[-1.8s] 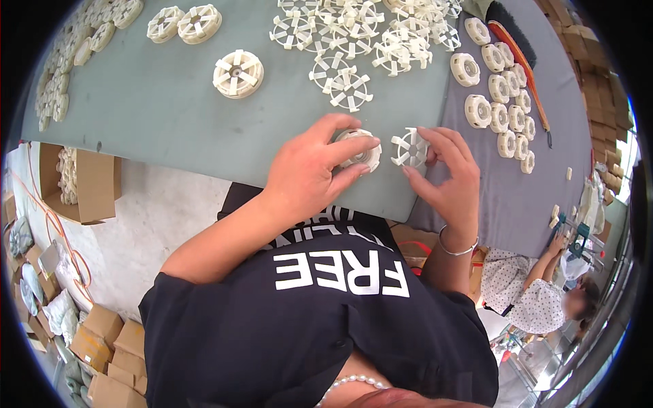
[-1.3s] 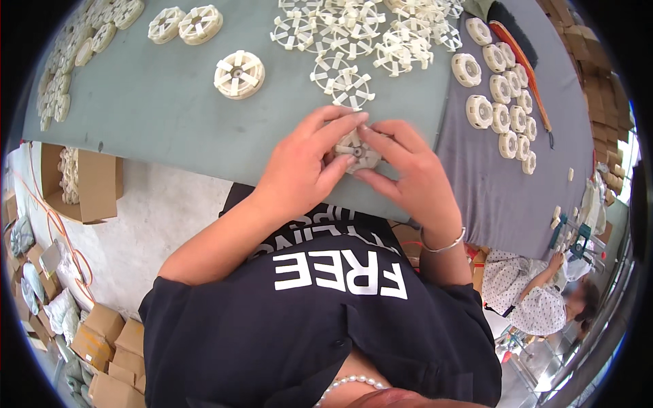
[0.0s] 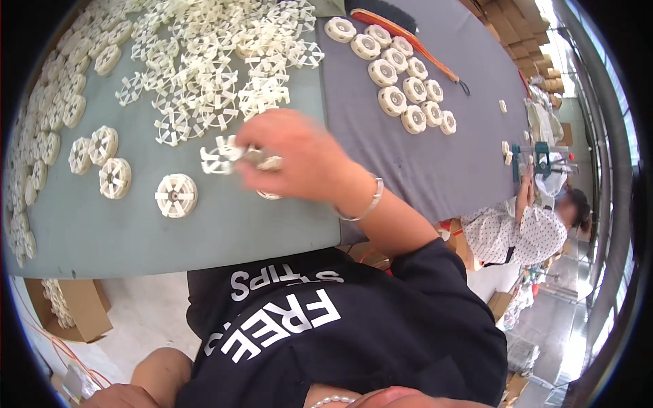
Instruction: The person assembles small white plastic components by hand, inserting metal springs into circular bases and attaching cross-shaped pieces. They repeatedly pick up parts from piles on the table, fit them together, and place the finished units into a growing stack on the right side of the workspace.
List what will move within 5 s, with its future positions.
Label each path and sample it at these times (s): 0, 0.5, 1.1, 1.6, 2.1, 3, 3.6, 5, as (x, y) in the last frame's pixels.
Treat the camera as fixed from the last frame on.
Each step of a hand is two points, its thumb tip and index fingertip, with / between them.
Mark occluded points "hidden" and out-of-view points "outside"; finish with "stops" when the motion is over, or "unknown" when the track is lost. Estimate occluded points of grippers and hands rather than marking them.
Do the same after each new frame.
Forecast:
white round plastic base: (268, 192) (268, 192) (279, 178) (269, 186) (254, 175) (95, 135) stops
white spoked plastic piece: (255, 158) (369, 156) (338, 131) (278, 185) (254, 173) (94, 135) stops
white round plastic base: (318, 177) (322, 176) (322, 176) (322, 176) (322, 176) (283, 203) (278, 206) (170, 153)
white spoked plastic piece: (220, 155) (357, 161) (357, 161) (357, 161) (357, 161) (315, 184) (275, 205) (170, 149)
right hand: (254, 154)/(251, 145) (373, 149)/(373, 132) (340, 146)/(335, 114) (301, 197)/(276, 165) (342, 179)/(337, 133) (331, 202)/(330, 165) (287, 221)/(282, 190) (358, 39)/(349, 33)

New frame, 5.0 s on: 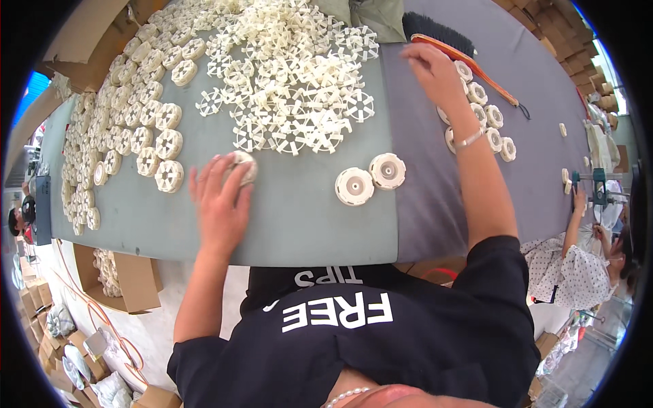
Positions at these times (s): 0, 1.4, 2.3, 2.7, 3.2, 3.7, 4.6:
white round plastic base: (241, 167) (192, 144) stops
white spoked plastic piece: (241, 165) (191, 143) stops
white round plastic base: (354, 187) (354, 187) (352, 214) (355, 217) (353, 219) stops
white spoked plastic piece: hidden hidden hidden hidden hidden (397, 169) (351, 222)
metal coil spring: hidden hidden (418, 185) (376, 220) (353, 219) (351, 222) hidden
left hand: (245, 189)/(244, 164) (202, 169)/(204, 158) (354, 235)/(352, 194) (354, 239)/(355, 197) (352, 240)/(354, 198) (351, 248)/(352, 199) (350, 234)/(344, 195)
right hand: (413, 60)/(404, 54) (402, 81)/(404, 72) (419, 199)/(418, 176) (376, 230)/(373, 213) (383, 150)/(384, 125) (407, 189)/(400, 150) (368, 237)/(353, 208)

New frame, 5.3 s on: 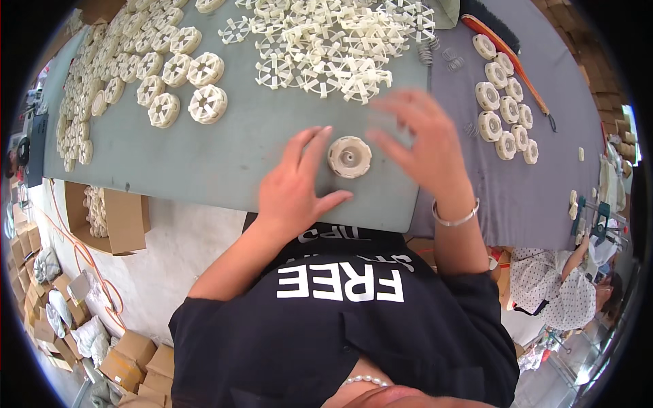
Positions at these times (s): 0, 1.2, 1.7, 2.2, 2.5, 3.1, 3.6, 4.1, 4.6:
white round plastic base: (349, 157) (349, 157) (349, 157) (349, 157) (349, 157) (349, 157) (339, 170) (342, 172) (208, 125)
white spoked plastic piece: hidden (384, 140) (405, 122) (406, 113) (432, 92) (401, 152) (386, 163) (343, 171) (207, 124)
white spoked plastic piece: hidden (391, 121) (392, 110) (386, 100) (384, 100) (315, 88) stops
white spoked plastic piece: hidden hidden hidden (401, 121) (371, 132) stops
left hand: (340, 184)/(331, 133) (370, 115)/(376, 93) (388, 99)/(394, 98) (384, 98)/(387, 88) (376, 107)/(379, 97) (353, 188)/(345, 132) (343, 196)/(340, 135) (343, 192)/(347, 141) (326, 169)/(327, 127)
right hand: (373, 140)/(376, 97) (393, 155)/(399, 117) (409, 123)/(406, 99) (404, 122)/(405, 115) (430, 107)/(435, 83) (413, 177)/(408, 131) (401, 178)/(397, 143) (355, 192)/(349, 155) (517, 131)/(525, 121)

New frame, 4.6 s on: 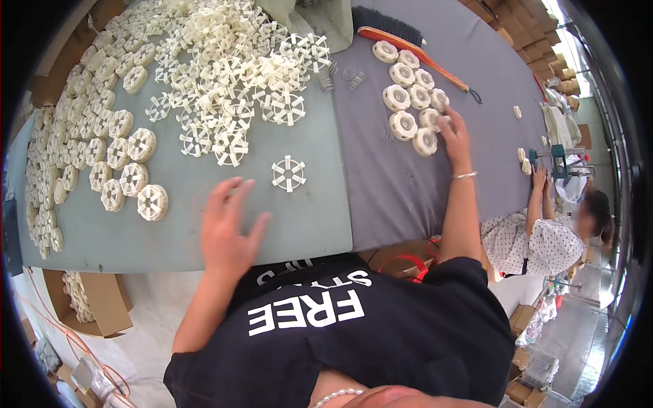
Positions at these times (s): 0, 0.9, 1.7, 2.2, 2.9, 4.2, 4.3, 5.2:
white spoked plastic piece: (289, 173) (289, 173) (289, 173) (289, 173) (275, 163) (176, 181) stops
white round plastic base: hidden (333, 142) (269, 212) (273, 211) (273, 224) (177, 182) stops
white round plastic base: hidden (326, 141) (326, 141) (326, 141) (326, 141) (326, 141) (332, 140) (283, 190)
white round plastic base: hidden (339, 70) (328, 98) stops
left hand: (261, 217)/(248, 180) (298, 168)/(304, 134) (282, 234)/(261, 195) (282, 227)/(268, 194) (279, 245)/(262, 200) (318, 180)/(312, 143) (329, 172)/(324, 136) (285, 210)/(284, 172)
right hand: (439, 117)/(444, 104) (349, 62)/(344, 39) (314, 208)/(314, 196) (277, 167)/(270, 151) (290, 159)/(288, 139) (386, 162)/(391, 150) (402, 154)/(406, 143) (407, 165)/(404, 158)

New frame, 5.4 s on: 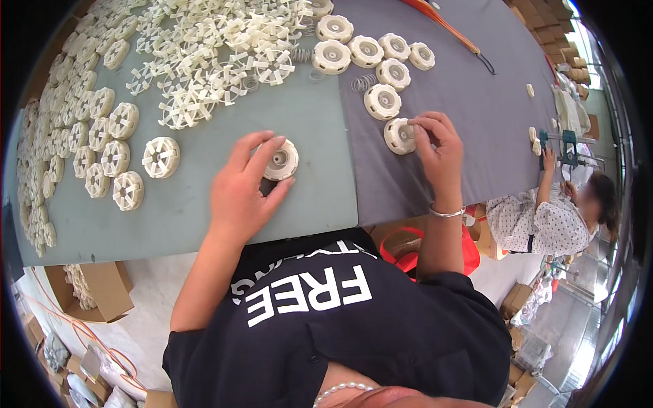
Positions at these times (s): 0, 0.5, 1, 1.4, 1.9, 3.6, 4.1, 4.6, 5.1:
white round plastic base: (280, 159) (278, 161) (252, 185) (245, 190) (241, 190) (121, 132) stops
white spoked plastic piece: hidden hidden (277, 74) (294, 141) (258, 184) (120, 132) stops
white round plastic base: (335, 30) (335, 30) (335, 30) (335, 30) (335, 30) (335, 30) (335, 30) (277, 80) (265, 109)
white round plastic base: (365, 51) (365, 51) (365, 51) (365, 51) (365, 51) (365, 51) (365, 51) (315, 90) (312, 106)
tangled bunch of metal springs: hidden hidden hidden hidden hidden hidden hidden (266, 121) (265, 162)
left hand: (283, 179)/(282, 139) (286, 182)/(284, 143) (268, 207)/(256, 157) (265, 201)/(255, 167) (251, 198)/(239, 165) (210, 120)/(200, 90) (312, 68)/(296, 37) (264, 138)/(252, 129) (260, 163)/(253, 154)
right hand: (417, 128)/(413, 123) (411, 131)/(412, 123) (283, 87)/(281, 55) (310, 155)/(300, 118) (281, 191)/(257, 156) outside (322, 7)/outside (297, 92)/(270, 67) (287, 173)/(271, 150)

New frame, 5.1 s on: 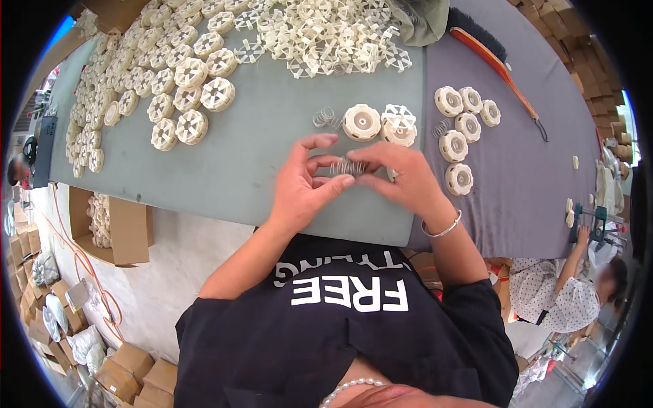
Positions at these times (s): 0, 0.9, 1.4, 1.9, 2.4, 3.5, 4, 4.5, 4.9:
white round plastic base: (361, 121) (361, 121) (361, 121) (345, 161) (339, 186) (220, 125) stops
white spoked plastic piece: (399, 118) (399, 118) (400, 118) (371, 204) (372, 205) (219, 124) stops
white round plastic base: (394, 173) (394, 173) (394, 173) (394, 173) (394, 173) (394, 173) (408, 169) (351, 188) (343, 188)
tangled bunch of metal springs: (348, 167) (365, 169) (328, 118) (323, 156) (317, 199) (297, 183) (319, 192) (338, 201) (321, 202)
white spoked plastic piece: hidden hidden hidden hidden hidden hidden hidden (419, 87) (356, 190)
left hand: (344, 167)/(340, 157) (354, 162)/(364, 169) (340, 154)/(333, 139) (345, 186)/(349, 141) (344, 203)/(341, 166) (323, 175)/(325, 160) (408, 199)/(401, 156) (358, 213)/(356, 167) (352, 204)/(342, 165)
right hand: (362, 182)/(355, 159) (372, 183)/(375, 160) (403, 131)/(407, 101) (384, 224)/(380, 182) (387, 224)/(382, 190) (387, 96)/(384, 87) (409, 134)/(409, 121) (413, 104)/(420, 75) (368, 209)/(355, 175)

